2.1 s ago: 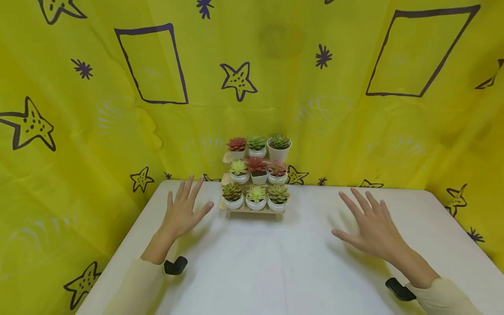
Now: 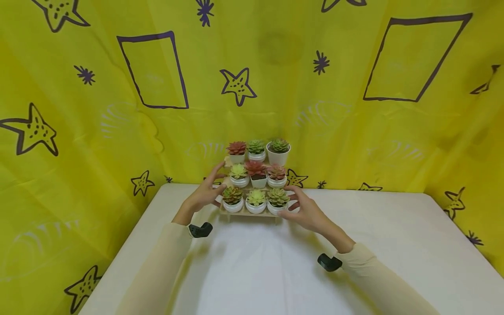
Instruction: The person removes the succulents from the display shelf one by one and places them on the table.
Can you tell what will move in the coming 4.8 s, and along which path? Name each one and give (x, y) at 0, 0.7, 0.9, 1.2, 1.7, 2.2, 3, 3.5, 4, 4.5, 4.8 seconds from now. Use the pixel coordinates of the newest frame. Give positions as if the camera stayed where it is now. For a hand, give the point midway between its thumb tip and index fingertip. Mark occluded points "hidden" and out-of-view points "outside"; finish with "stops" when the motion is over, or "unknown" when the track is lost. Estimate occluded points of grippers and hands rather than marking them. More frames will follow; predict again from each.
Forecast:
dark green succulent in round white pot: (278, 201) (277, 201) (277, 201) (277, 201) (279, 202) (293, 204) (313, 190) (315, 193) stops
right hand: (285, 201) (284, 203) (283, 203) (283, 203) (286, 204) (301, 205) (319, 192) (320, 194) stops

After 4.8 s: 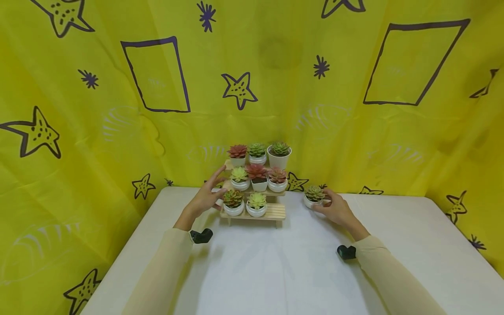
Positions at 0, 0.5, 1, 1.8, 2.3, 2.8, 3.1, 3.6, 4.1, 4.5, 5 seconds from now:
right hand: (319, 200) (319, 200) (319, 195) (317, 179) (306, 182) (291, 193) (284, 198) (274, 201) (267, 205) (264, 205) (262, 206)

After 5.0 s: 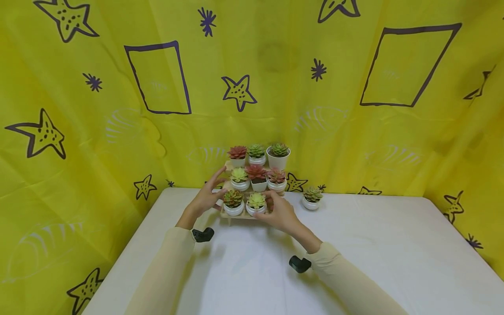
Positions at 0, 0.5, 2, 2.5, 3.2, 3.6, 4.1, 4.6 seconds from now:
pale green succulent in round white pot: (256, 205) (256, 204) (255, 203) (257, 203) (289, 192) (311, 180) (332, 183) (337, 192)
right hand: (261, 206) (261, 205) (259, 205) (262, 205) (293, 194) (315, 181) (336, 183) (343, 193)

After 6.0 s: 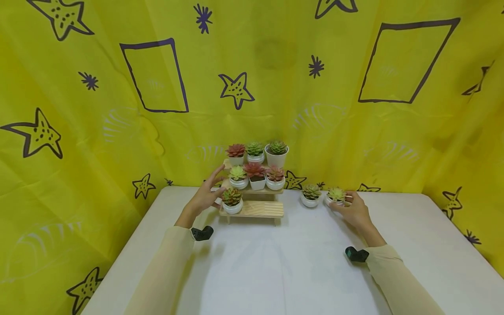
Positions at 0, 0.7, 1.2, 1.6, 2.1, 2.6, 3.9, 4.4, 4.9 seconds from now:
right hand: (341, 200) (341, 200) (344, 196) (345, 189) (340, 177) (328, 165) (255, 185) (247, 193) (245, 201)

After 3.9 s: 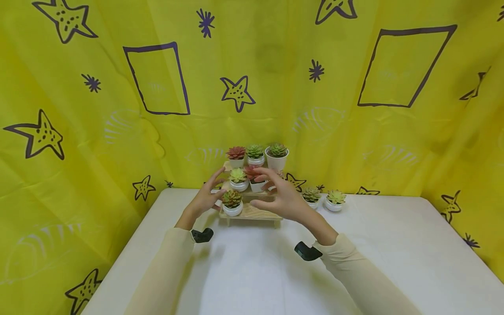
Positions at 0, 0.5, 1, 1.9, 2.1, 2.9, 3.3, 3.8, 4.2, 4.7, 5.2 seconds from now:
red-tipped green succulent in round white pot: (232, 203) (232, 203) (232, 203) (231, 202) (231, 202) (232, 202) (232, 203) (232, 202) (236, 203) (243, 209) (260, 210)
right hand: (256, 187) (247, 195) (245, 203) (239, 205) (238, 205) (238, 204) (238, 205) (239, 205) (242, 206) (248, 211) (264, 212)

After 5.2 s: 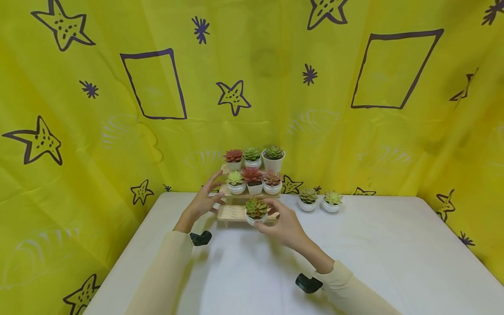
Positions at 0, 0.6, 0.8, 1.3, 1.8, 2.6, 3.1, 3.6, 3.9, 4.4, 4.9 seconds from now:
red-tipped green succulent in round white pot: (257, 212) (289, 202) (298, 198) (322, 193) (344, 191) (358, 192) (357, 199) stops
right hand: (261, 213) (293, 204) (303, 201) (329, 195) (351, 191) (365, 194) (363, 200) (363, 203) (363, 203) (364, 204) (368, 196)

